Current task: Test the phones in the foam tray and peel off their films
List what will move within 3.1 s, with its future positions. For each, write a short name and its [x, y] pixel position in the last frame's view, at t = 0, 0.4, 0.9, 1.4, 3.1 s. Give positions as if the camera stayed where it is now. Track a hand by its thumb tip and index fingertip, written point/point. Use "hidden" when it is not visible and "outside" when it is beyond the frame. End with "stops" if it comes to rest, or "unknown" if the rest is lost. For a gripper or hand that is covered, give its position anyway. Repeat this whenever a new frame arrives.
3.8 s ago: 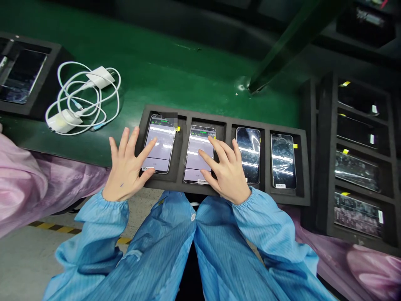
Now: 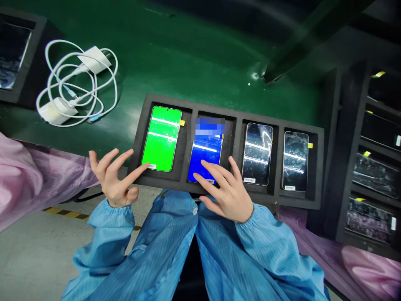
left hand: [135, 194]/[148, 166] [133, 198]/[146, 164] [133, 197]/[145, 164] [136, 194]/[148, 164] [220, 107]/[216, 122]
right hand: [200, 195]/[195, 176] [200, 195]/[196, 177] [201, 194]/[195, 176] [201, 193]/[196, 176] [217, 167]/[220, 166]

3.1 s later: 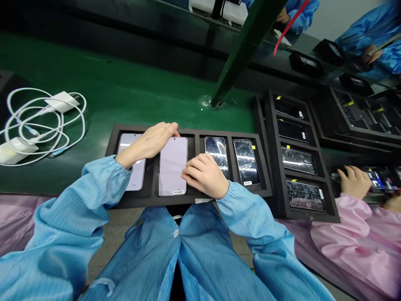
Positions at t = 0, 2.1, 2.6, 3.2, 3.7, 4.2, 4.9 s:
smartphone with lit screen: [174, 166] [188, 248] [195, 236] [200, 228] [201, 228] [198, 228] [197, 232]
clear film with yellow tab: [174, 166] [184, 294] [199, 245] [170, 257] [156, 247] [154, 243] [165, 237]
left hand: [174, 127]/[178, 138] [154, 179]/[209, 196] unknown
right hand: [181, 174]/[185, 173] outside [183, 235]/[190, 239] [194, 201]/[197, 208] [196, 188]/[199, 197] [193, 187]/[196, 195] [188, 295]/[195, 293]

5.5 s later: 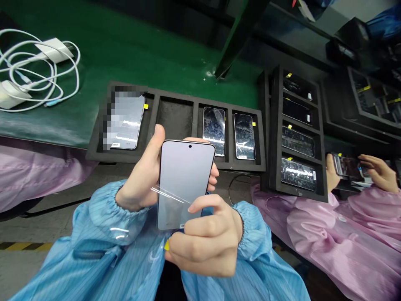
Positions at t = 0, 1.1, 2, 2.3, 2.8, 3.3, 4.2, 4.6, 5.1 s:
smartphone with lit screen: [184, 185] [180, 174] [172, 156] [174, 146] [181, 117] [177, 116] stops
smartphone with lit screen: [127, 122] [127, 122] [127, 122] [127, 122] [127, 122] [127, 122] [127, 122] [117, 121] [129, 121]
clear film with yellow tab: [141, 222] [180, 174] [172, 156] [174, 146] [181, 118] [178, 120] stops
clear film with yellow tab: [127, 122] [127, 122] [127, 122] [127, 122] [127, 122] [127, 122] [127, 122] [117, 121] [129, 121]
left hand: [159, 124]/[208, 146] [160, 123]/[202, 141] [141, 109]/[185, 119] [143, 100]/[188, 111] [173, 76]/[195, 95] unknown
right hand: [172, 245]/[177, 255] [214, 187]/[232, 144] [171, 191]/[196, 139] [175, 177]/[197, 129] [199, 152]/[203, 125] [173, 154]/[169, 142] [172, 153]/[168, 136] [172, 153]/[169, 137] [178, 149]/[174, 133]

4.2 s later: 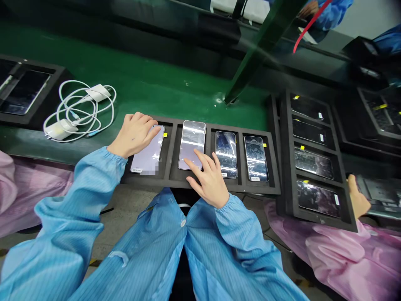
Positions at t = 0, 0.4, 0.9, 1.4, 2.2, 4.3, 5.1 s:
smartphone with lit screen: [148, 150] [143, 150] [152, 148] [152, 158] [195, 208] stops
clear film with yellow tab: [148, 150] [143, 150] [152, 148] [152, 158] [189, 217] [193, 211] [169, 199]
left hand: [159, 129]/[159, 129] [137, 109]/[148, 126] [141, 123]/[166, 136] [138, 136]/[167, 139] [179, 188]/[206, 188] [190, 181]/[223, 196] [185, 179]/[219, 184]
right hand: [187, 177]/[184, 161] [188, 178]/[184, 162] [193, 174]/[189, 159] [204, 170]/[198, 171] [219, 237]/[219, 236] [193, 185]/[197, 188] [217, 234]/[203, 191]

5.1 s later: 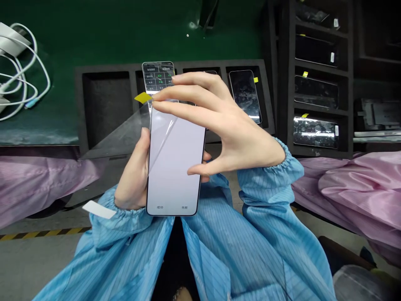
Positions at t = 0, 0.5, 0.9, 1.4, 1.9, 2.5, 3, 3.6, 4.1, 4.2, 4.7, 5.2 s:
smartphone with lit screen: [176, 159] [174, 161] [173, 159] [172, 158] [175, 157] [180, 162] [179, 157] [181, 155] [181, 158] [181, 158] [174, 149] [163, 139]
clear film with yellow tab: [128, 150] [127, 161] [122, 155] [129, 160] [110, 159] [80, 157] [86, 153] [100, 157] [151, 159] [151, 164] [174, 149] [163, 139]
left hand: [147, 126]/[195, 126] [143, 126]/[196, 132] [139, 126]/[188, 128] [141, 123]/[203, 136] [144, 123]/[204, 139] [152, 127]/[206, 139] [148, 124]/[205, 136] [149, 124]/[205, 135] unknown
right hand: [183, 173]/[160, 126] [183, 156]/[170, 139] [180, 153]/[147, 126] unknown

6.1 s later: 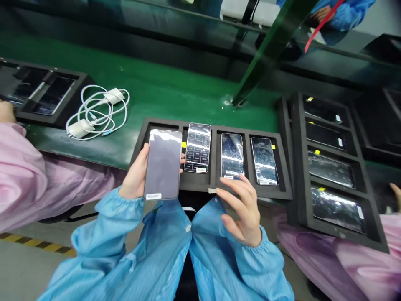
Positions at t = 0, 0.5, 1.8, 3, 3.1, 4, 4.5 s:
smartphone with lit screen: [164, 164] [162, 151] stops
clear film with yellow tab: [164, 164] [162, 151] stops
left hand: [151, 143]/[178, 147] [158, 163]/[152, 139] [153, 162]/[145, 144] [155, 164]/[146, 143] [156, 165]/[146, 143] [140, 159]/[136, 140] [154, 162]/[162, 148]
right hand: [222, 216]/[215, 192] [256, 195]/[253, 179] [282, 183]/[280, 167] [282, 171]/[288, 158] [278, 170]/[286, 158] [270, 165]/[286, 156] [269, 165]/[285, 157]

